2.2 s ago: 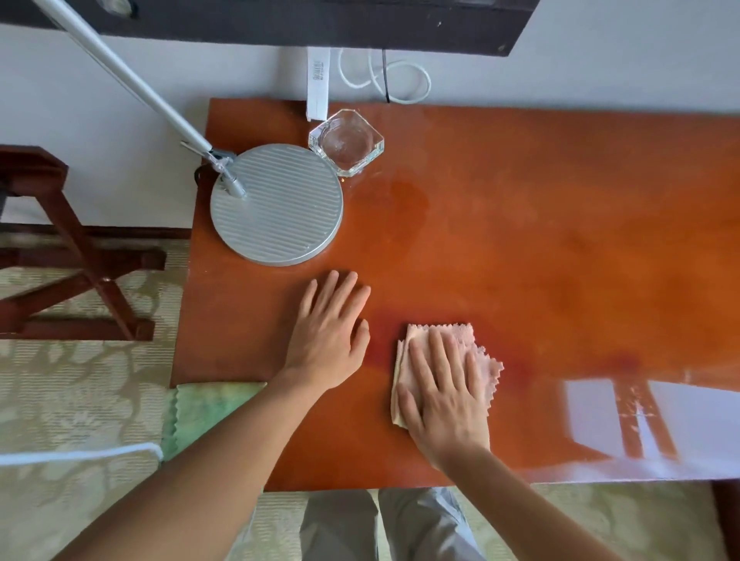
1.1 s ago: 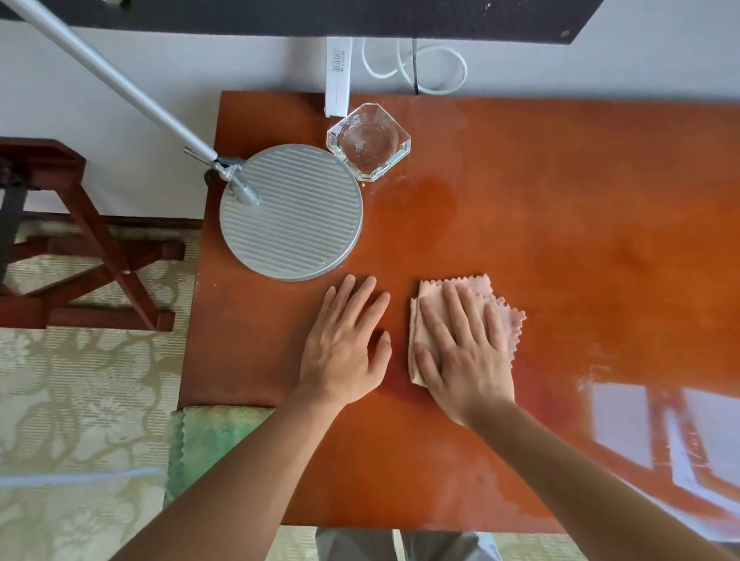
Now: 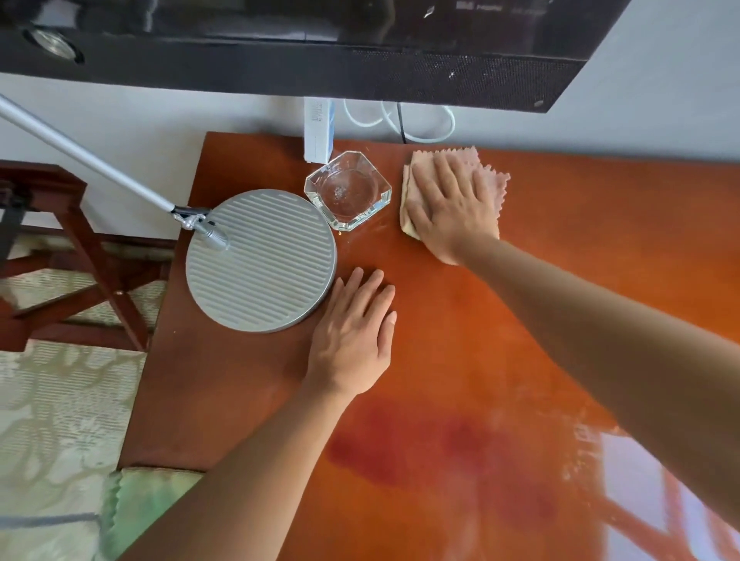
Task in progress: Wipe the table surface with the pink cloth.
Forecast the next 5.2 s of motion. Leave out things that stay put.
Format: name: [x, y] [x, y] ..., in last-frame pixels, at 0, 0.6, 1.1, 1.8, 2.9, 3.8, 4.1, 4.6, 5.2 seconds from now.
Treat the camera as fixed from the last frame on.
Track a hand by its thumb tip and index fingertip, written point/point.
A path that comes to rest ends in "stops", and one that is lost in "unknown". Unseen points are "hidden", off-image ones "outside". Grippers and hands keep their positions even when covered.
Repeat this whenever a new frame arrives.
pink cloth with zigzag edges: [452, 194] [457, 269] [480, 191] [466, 235] [496, 334] [462, 369] [458, 522] [448, 459] outside
left hand: [385, 310]/[383, 286] [383, 309]/[383, 286] [382, 308]/[383, 287] [386, 308]/[385, 285] [383, 330]/[387, 302] [373, 479]/[373, 425] [375, 482]/[373, 427] [368, 483]/[372, 430] [370, 489]/[373, 433]
right hand: [413, 197]/[423, 162] [421, 282]/[425, 239] [444, 196]/[451, 160] [430, 246]/[435, 206] [452, 344]/[462, 297] [419, 382]/[427, 330] [410, 535]/[424, 470] [400, 465]/[417, 408] outside/[450, 505]

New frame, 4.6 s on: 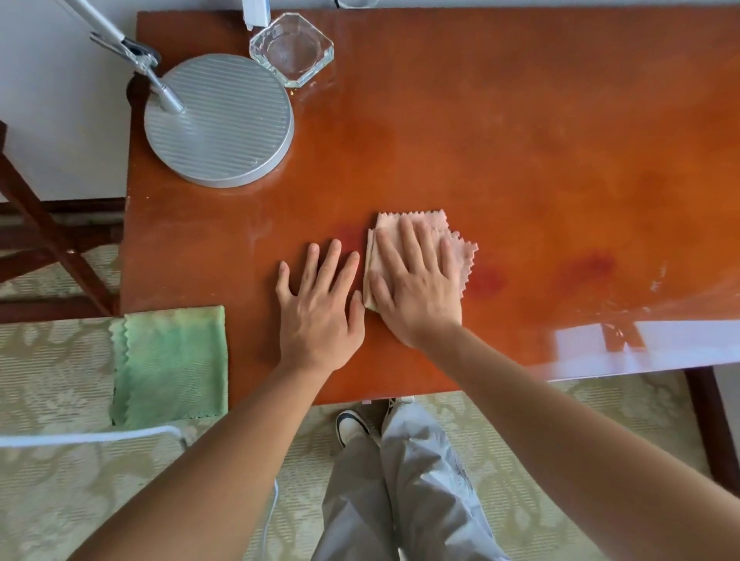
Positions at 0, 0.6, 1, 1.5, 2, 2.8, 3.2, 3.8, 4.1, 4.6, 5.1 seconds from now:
pink cloth with zigzag edges: [417, 261] [457, 328] [468, 277] [485, 331] [484, 302] [479, 248] [489, 255] [493, 208] [493, 178] [499, 188] [488, 102]
left hand: [353, 292]/[350, 256] [355, 294]/[351, 257] [357, 292]/[350, 256] [359, 292]/[349, 255] [357, 294]/[348, 255] [355, 294]/[346, 260] [417, 215]/[410, 185] stops
right hand: [378, 272]/[386, 231] [417, 345]/[424, 298] [430, 289]/[437, 250] [445, 341]/[452, 298] [446, 311]/[453, 268] [443, 257]/[446, 219] [453, 265]/[453, 226] [461, 220]/[459, 184] [459, 190]/[459, 154] [468, 199]/[464, 166] [455, 111]/[456, 80]

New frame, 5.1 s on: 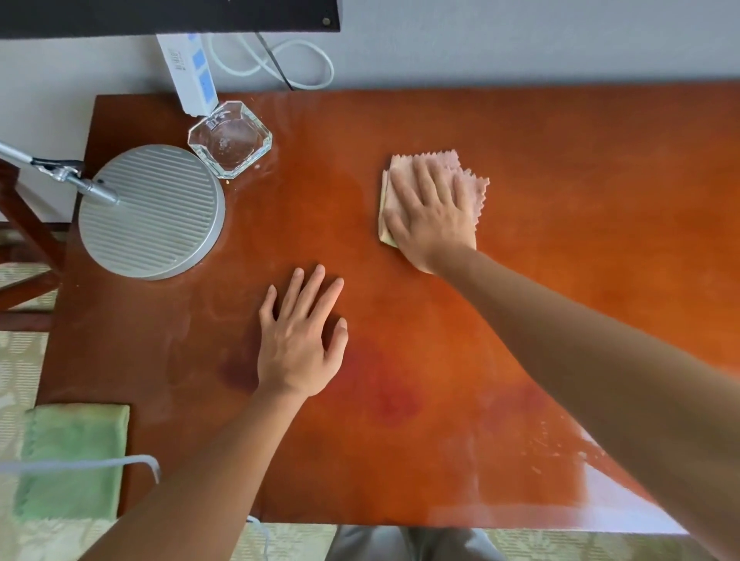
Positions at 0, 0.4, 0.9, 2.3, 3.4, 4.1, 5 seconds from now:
pink cloth with zigzag edges: [431, 198] [435, 265] [426, 159] [465, 209] [481, 192] [475, 301] [481, 346]
left hand: [339, 317]/[335, 279] [340, 294]/[337, 266] [371, 215]/[366, 184] [370, 215]/[364, 186] [372, 216]/[365, 187] [373, 213]/[365, 184] [401, 362]/[390, 317]
right hand: [391, 208]/[400, 170] [397, 277]/[404, 236] [388, 164]/[400, 129] [427, 219]/[433, 182] [444, 197]/[452, 162] [432, 307]/[443, 267] [436, 358]/[444, 310]

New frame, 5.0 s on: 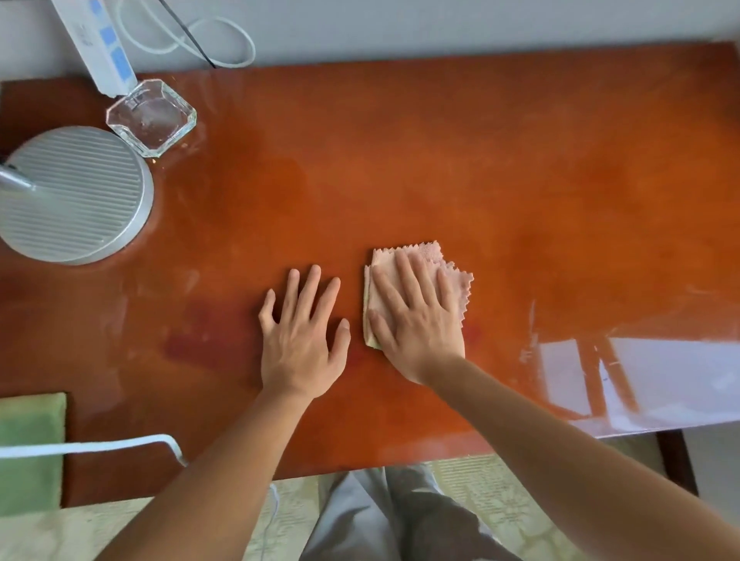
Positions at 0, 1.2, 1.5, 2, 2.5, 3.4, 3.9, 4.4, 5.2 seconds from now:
pink cloth with zigzag edges: [415, 295] [413, 337] [410, 393] [414, 392] [396, 397] [459, 294] [457, 326] [463, 203] [451, 160]
left hand: [342, 318]/[330, 279] [340, 320]/[328, 279] [339, 319]/[328, 280] [340, 320]/[328, 281] [340, 322]/[328, 283] [341, 322]/[329, 285] [351, 317]/[339, 284] [399, 234]/[388, 199] [398, 237]/[387, 203]
right hand: [375, 310]/[380, 267] [374, 351]/[380, 303] [369, 411]/[375, 361] [376, 409]/[381, 360] [352, 406]/[365, 358] [417, 298]/[430, 258] [417, 336]/[428, 292] [427, 213]/[431, 175] [416, 169]/[420, 133]

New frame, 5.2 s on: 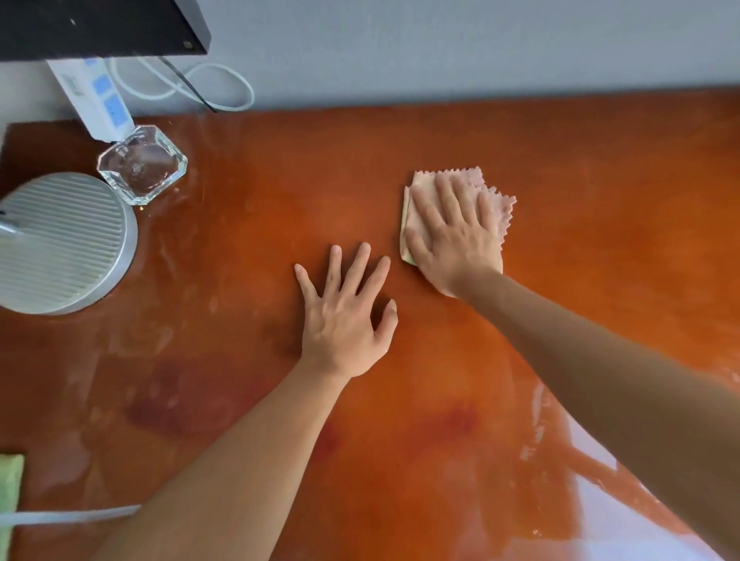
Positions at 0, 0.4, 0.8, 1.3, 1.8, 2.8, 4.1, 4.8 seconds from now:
pink cloth with zigzag edges: [453, 217] [461, 264] [461, 202] [449, 146] [412, 133] [491, 218] [529, 212] [542, 303]
left hand: [389, 301]/[381, 261] [393, 302]/[379, 264] [401, 220]/[388, 184] [399, 207]/[385, 178] [397, 208]/[382, 185] [397, 209]/[380, 181] [476, 285]/[474, 246] [482, 298]/[475, 258]
right hand: [413, 226]/[421, 186] [420, 278]/[425, 234] [418, 213]/[424, 171] [411, 154]/[416, 119] [374, 140]/[375, 105] [453, 224]/[460, 190] [488, 216]/[497, 178] [504, 311]/[509, 271]

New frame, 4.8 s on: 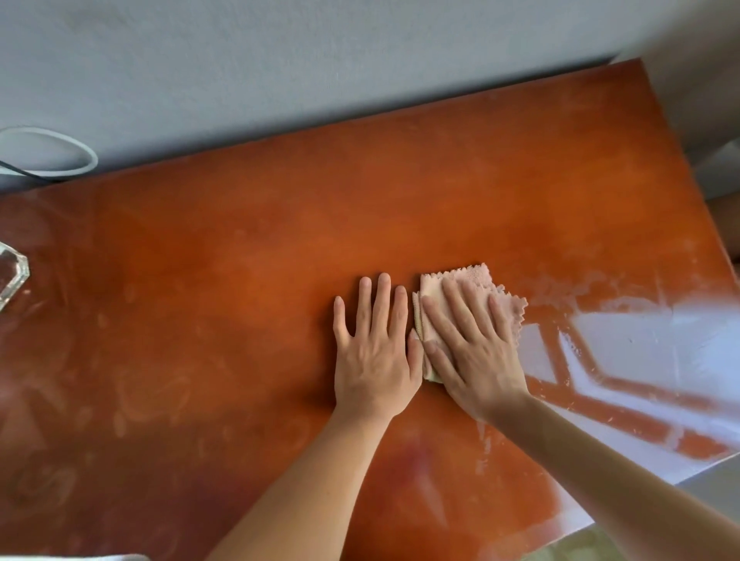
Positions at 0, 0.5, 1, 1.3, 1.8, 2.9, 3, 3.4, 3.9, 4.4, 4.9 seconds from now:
pink cloth with zigzag edges: [466, 323] [463, 271] [474, 343] [476, 299] [475, 374] [475, 440] [470, 427] [458, 463] [498, 489] [516, 466] [524, 427]
left hand: [411, 330]/[396, 288] [409, 328]/[393, 286] [409, 326]/[393, 284] [410, 326]/[393, 284] [409, 328]/[392, 285] [390, 422]/[380, 377] stops
right hand: [433, 339]/[430, 294] [432, 285]/[432, 242] [437, 358]/[439, 310] [440, 315]/[445, 270] [440, 392]/[440, 342] [435, 462]/[435, 405] [429, 448]/[429, 393] [419, 489]/[419, 433] [461, 519]/[459, 460] [475, 491]/[472, 432] [488, 449]/[486, 394]

